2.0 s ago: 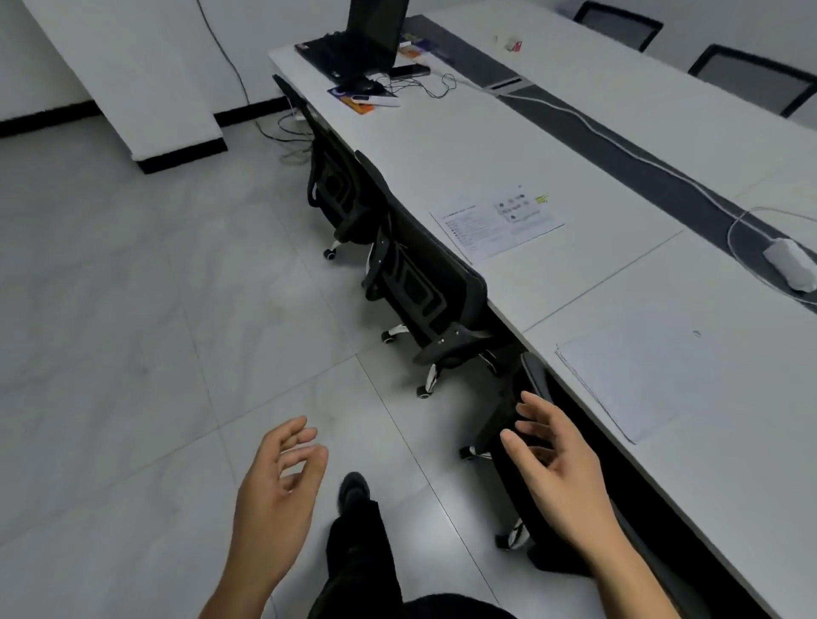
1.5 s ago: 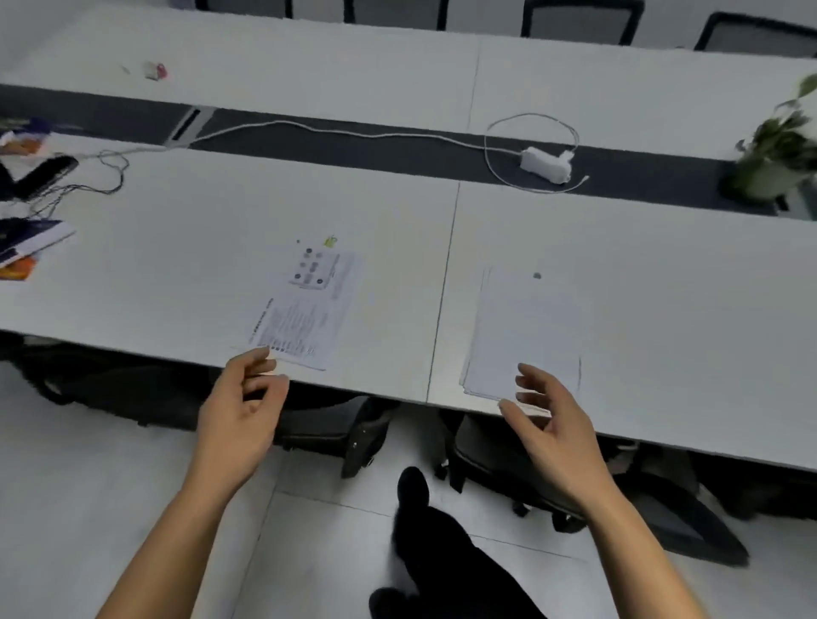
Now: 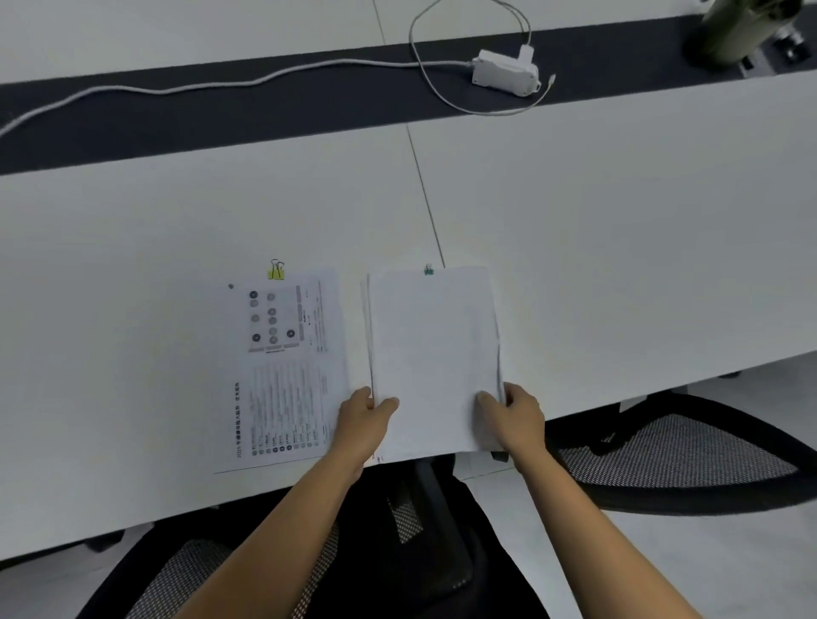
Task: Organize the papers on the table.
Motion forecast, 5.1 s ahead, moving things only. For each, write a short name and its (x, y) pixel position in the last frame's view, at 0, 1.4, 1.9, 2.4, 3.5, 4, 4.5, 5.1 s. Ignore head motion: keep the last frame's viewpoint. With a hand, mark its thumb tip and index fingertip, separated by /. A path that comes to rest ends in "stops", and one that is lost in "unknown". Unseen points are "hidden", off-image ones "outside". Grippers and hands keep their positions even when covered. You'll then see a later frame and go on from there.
blank white paper stack with teal binder clip: (434, 362) (275, 369) (300, 372) (315, 368) (280, 328) (308, 327) (494, 420) outside
printed paper stack with yellow binder clip: (281, 368) hidden (289, 377) (297, 373) (269, 325) (296, 319) hidden hidden
left hand: (394, 398)/(391, 401) (229, 412)/(217, 398) (242, 398)/(241, 393) (255, 391)/(251, 381) (233, 382)/(226, 356) (242, 375)/(239, 360) (281, 449)/(288, 424) outside/(806, 604)
right hand: (481, 393)/(488, 398) (327, 395)/(336, 394) (353, 390)/(359, 403) (367, 383)/(367, 386) (355, 373)/(358, 369) (361, 357)/(362, 353) (543, 490)/(547, 458) outside

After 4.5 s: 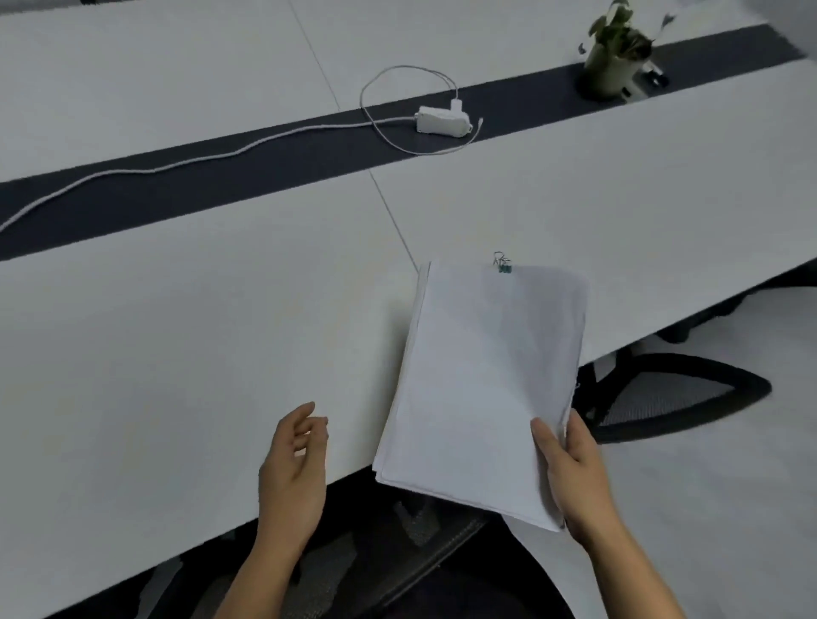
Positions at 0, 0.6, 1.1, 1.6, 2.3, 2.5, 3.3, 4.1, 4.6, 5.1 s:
blank white paper stack with teal binder clip: (488, 389) outside outside outside outside outside outside outside outside outside
left hand: (319, 425)/(321, 405) (717, 469)/(731, 447) outside outside outside outside outside outside outside outside
right hand: (535, 423)/(533, 398) outside outside outside outside outside outside outside outside outside

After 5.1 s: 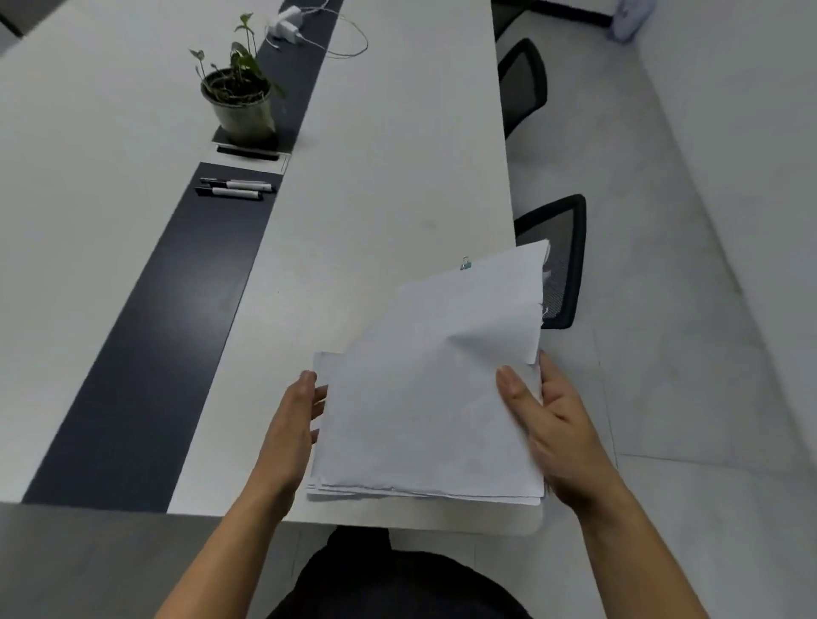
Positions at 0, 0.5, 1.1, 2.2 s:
blank white paper stack with teal binder clip: (437, 389) (439, 391) (401, 428) (405, 422)
left hand: (304, 369)/(335, 371) (359, 404)/(354, 382) (381, 473)/(376, 468) (339, 451)/(292, 437)
right hand: (504, 370)/(489, 343) (477, 351)/(467, 343) (460, 380)/(443, 357) (467, 433)/(465, 397)

